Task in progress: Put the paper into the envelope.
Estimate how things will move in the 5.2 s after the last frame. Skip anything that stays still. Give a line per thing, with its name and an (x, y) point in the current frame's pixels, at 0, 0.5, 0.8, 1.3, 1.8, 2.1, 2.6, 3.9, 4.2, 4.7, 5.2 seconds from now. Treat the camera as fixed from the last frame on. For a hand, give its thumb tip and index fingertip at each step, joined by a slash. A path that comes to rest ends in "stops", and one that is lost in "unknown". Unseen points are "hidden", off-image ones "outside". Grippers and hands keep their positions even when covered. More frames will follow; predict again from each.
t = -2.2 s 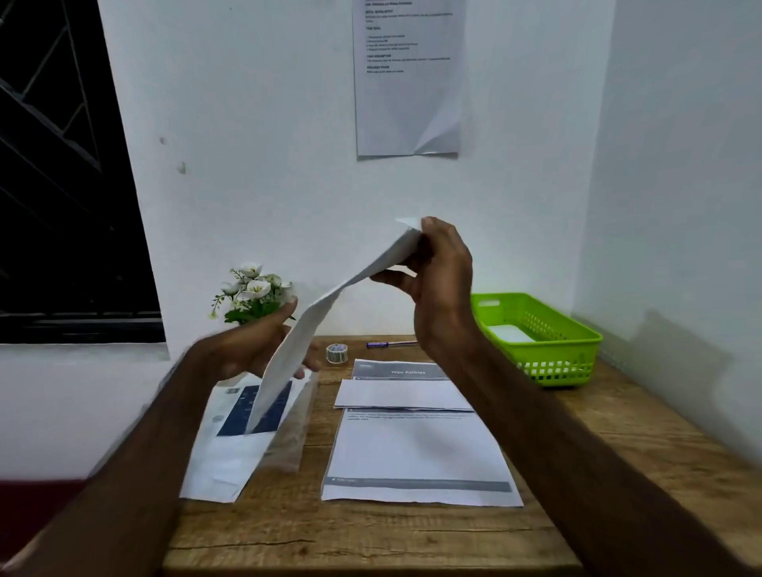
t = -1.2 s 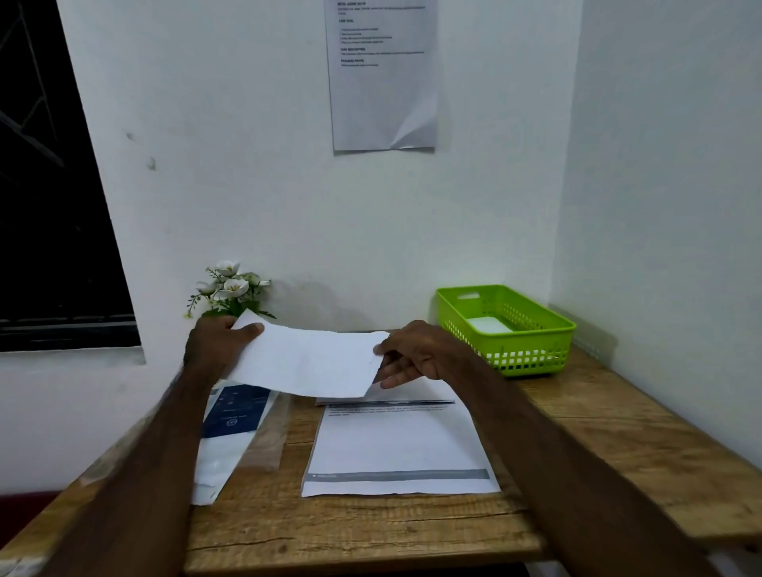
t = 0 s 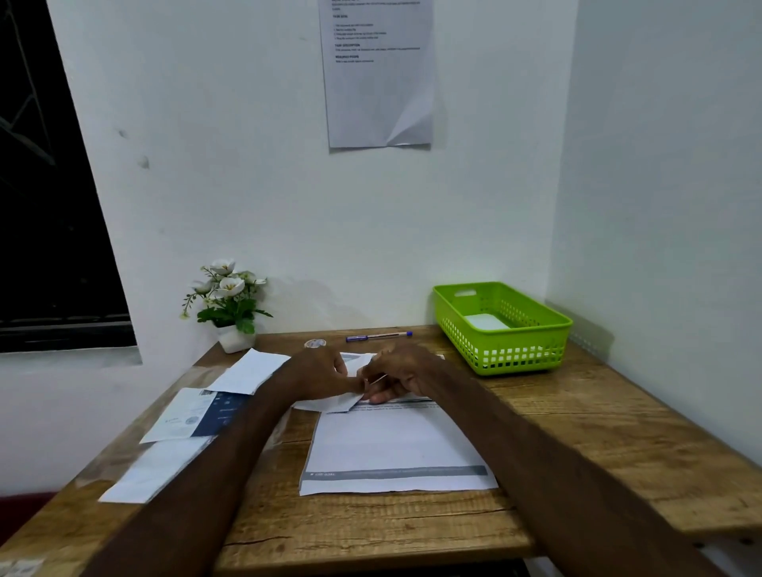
folded white paper: (389, 389) (389, 389) (389, 389) (389, 389) (397, 394) (400, 379) (401, 298) (407, 346) (406, 348) (394, 354) (389, 361)
left hand: (367, 382)/(342, 381) (357, 379)/(345, 383) (366, 384)/(343, 381) (355, 388)/(348, 369) (350, 378)/(345, 365) (358, 357)/(343, 361) (362, 375)/(344, 358) (360, 384)/(345, 363) (359, 382)/(344, 354) (358, 365)/(344, 352) (361, 350)/(343, 358)
right hand: (363, 376)/(365, 376) (360, 375)/(363, 374) (368, 383)/(372, 389) (399, 366)/(407, 363) (398, 402)/(416, 375) (408, 379)/(420, 353) (443, 273)/(443, 278) (449, 317)/(451, 321) (445, 323)/(449, 322) (421, 335)/(418, 350) (419, 351)/(417, 361)

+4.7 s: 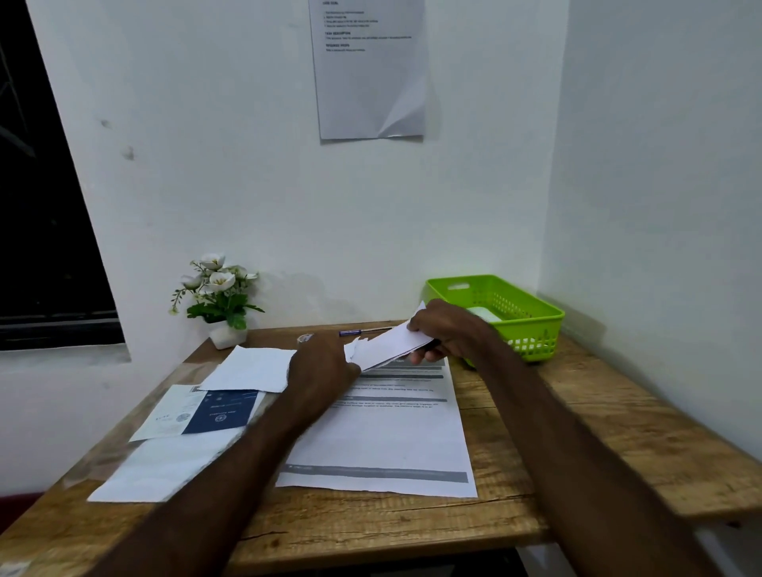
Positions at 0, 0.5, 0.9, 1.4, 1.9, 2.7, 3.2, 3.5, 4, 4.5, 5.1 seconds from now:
white envelope: (279, 370) (278, 369) (282, 370) (286, 367) (294, 364) (305, 373) (302, 373) (303, 373) (301, 386) (300, 376) (299, 362)
left hand: (351, 359)/(338, 346) (354, 343)/(336, 351) (357, 354)/(346, 355) (358, 353)/(350, 350) (379, 341)/(360, 353) (375, 369)/(379, 378) (387, 373)/(379, 392) (379, 351)/(373, 355) (393, 356)/(376, 358) (387, 334)/(385, 339) (375, 303)/(374, 308)
right hand: (415, 328)/(412, 343) (413, 344)/(411, 354) (408, 339)/(406, 344) (398, 344)/(398, 348) (378, 348)/(389, 344) (415, 370)/(420, 378) (396, 377)/(405, 378) (398, 378)/(410, 378) (396, 376)/(408, 375) (390, 343)/(399, 351) (379, 331)/(401, 339)

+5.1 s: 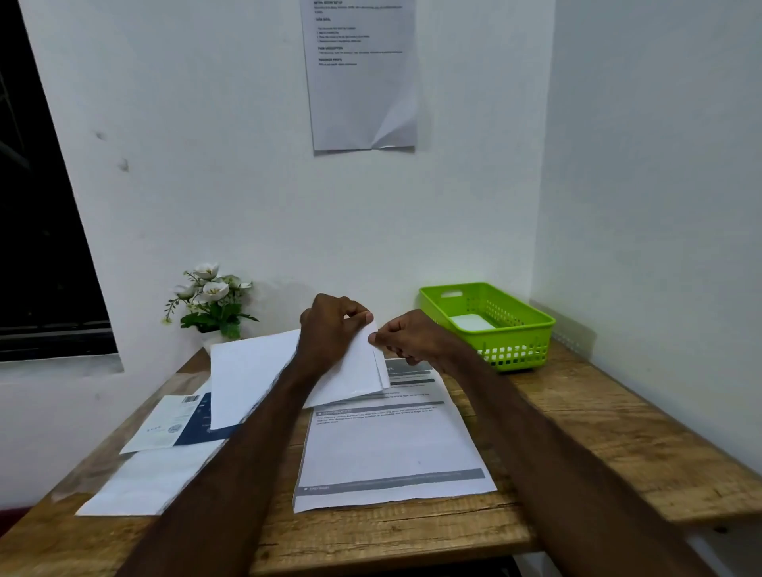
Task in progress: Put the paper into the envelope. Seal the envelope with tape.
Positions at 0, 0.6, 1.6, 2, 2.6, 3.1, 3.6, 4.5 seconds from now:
white envelope: (292, 371) (287, 368) (288, 348) (335, 342) (375, 419) stops
small tape roll: hidden hidden hidden hidden (305, 352) (306, 352) (344, 318) (356, 314)
left hand: (368, 312)/(367, 317) (361, 307)/(362, 313) (334, 271)/(337, 275) (338, 250)/(332, 260) (300, 349)/(293, 350) (309, 350)/(306, 346) (346, 319)/(344, 325) (351, 318)/(356, 314)
right hand: (372, 340)/(393, 347) (371, 376)/(385, 372) (360, 340)/(366, 347) (402, 276)/(403, 285) (392, 349)/(395, 351) (393, 353)/(396, 351) (352, 335)/(360, 310) (358, 312)/(357, 303)

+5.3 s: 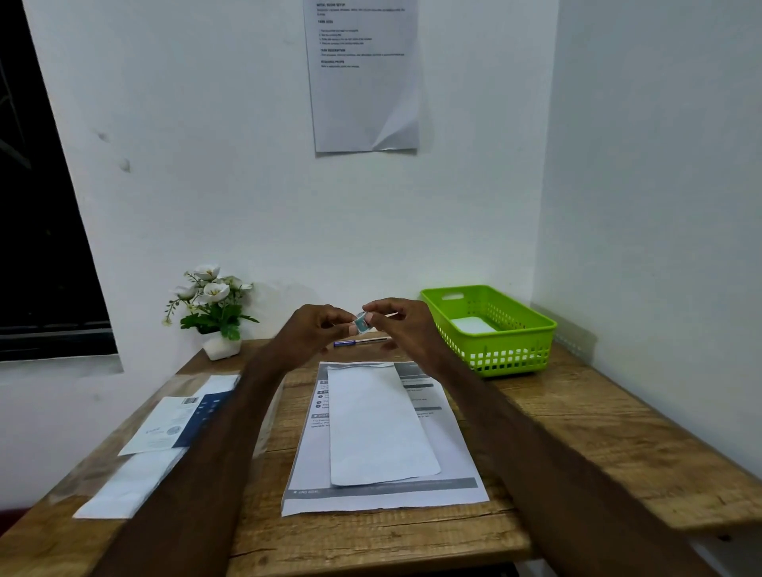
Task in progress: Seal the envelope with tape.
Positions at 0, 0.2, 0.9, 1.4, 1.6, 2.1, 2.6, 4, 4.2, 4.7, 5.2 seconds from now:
small tape roll: (361, 322) (361, 324) (351, 323) (310, 347) (312, 354) (307, 354) stops
piece of patterned tape: hidden hidden (362, 322) (371, 327) (370, 339) (372, 359) (375, 361) (382, 329) stops
left hand: (353, 326)/(358, 324) (355, 327)/(358, 324) (347, 324)/(345, 330) (314, 343)/(309, 347) (314, 348)/(309, 344) (355, 362)/(335, 352) (366, 363)/(348, 377) (376, 328)/(375, 328) (376, 328)/(375, 328) (376, 330)/(373, 330) (374, 327)/(373, 324)
right hand: (371, 315)/(366, 310) (371, 316)/(370, 314) (369, 320)/(370, 322) (378, 328)/(376, 329) (376, 344)/(375, 342) (375, 362)/(376, 360) (373, 357)/(374, 360) (378, 334)/(382, 336) stops

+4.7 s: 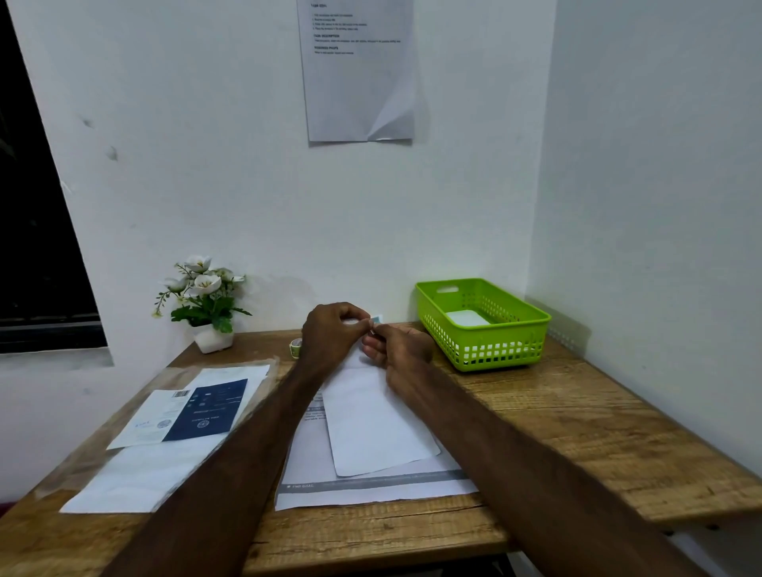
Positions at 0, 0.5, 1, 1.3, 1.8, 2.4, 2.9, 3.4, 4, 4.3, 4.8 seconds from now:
white envelope: (370, 404) (370, 404) (370, 405) (369, 403) (366, 398) (371, 397) (370, 395) (367, 384) stops
piece of patterned tape: (376, 321) (377, 321) (378, 321) (377, 322) (374, 317) (373, 306) (376, 308) (382, 306) stops
left hand: (370, 323)/(367, 323) (368, 320)/(367, 317) (370, 321)/(369, 320) (370, 319)/(369, 321) (365, 310)/(366, 315) (368, 305)/(368, 310) (358, 299)/(355, 291) (345, 301)/(346, 314) (356, 306)/(352, 309) (353, 305)/(352, 307) (348, 301)/(349, 303)
right hand: (369, 327)/(373, 330) (372, 329)/(373, 331) (374, 330)/(376, 331) (373, 330)/(374, 331) (366, 330)/(368, 336) (370, 301)/(381, 331) (372, 314)/(372, 322) (377, 320)/(372, 314) (380, 300)/(381, 312) (382, 296)/(378, 307) (378, 309)/(369, 316)

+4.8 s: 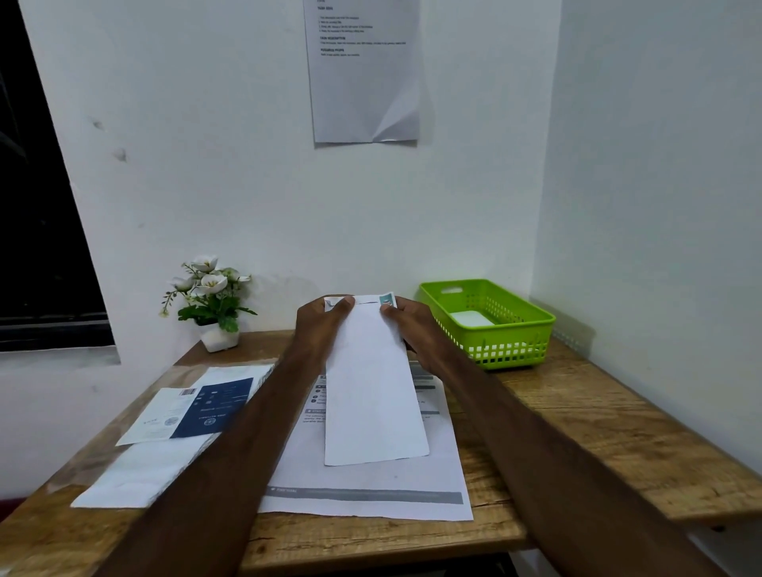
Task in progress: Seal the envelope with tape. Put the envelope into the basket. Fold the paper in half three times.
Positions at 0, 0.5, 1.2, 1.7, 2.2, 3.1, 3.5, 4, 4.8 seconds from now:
white envelope: (370, 381) (369, 379) (371, 375) (382, 363) (478, 251) (475, 300) (474, 317) stops
piece of patterned tape: (386, 300) (386, 302) (380, 296) (379, 284) (442, 195) hidden hidden hidden hidden
printed sheet with grey bands: (369, 440) (369, 440) (369, 440) (369, 440) (369, 440) (374, 427) (368, 414) (355, 364) (353, 352)
left hand: (353, 300)/(354, 302) (347, 295)/(352, 302) (329, 289)/(341, 305) (329, 285)/(340, 306) (334, 297)/(344, 306) (342, 363)/(320, 363) (332, 344)/(325, 349) (312, 288)/(312, 288) (317, 305)/(327, 306)
right hand: (383, 308)/(373, 315) (385, 312)/(373, 309) (392, 376)/(386, 369) (413, 376)/(411, 376) (507, 245)/(499, 243) (438, 277)/(428, 282) (384, 307)/(377, 302) (399, 294)/(404, 284) (410, 292)/(398, 277)

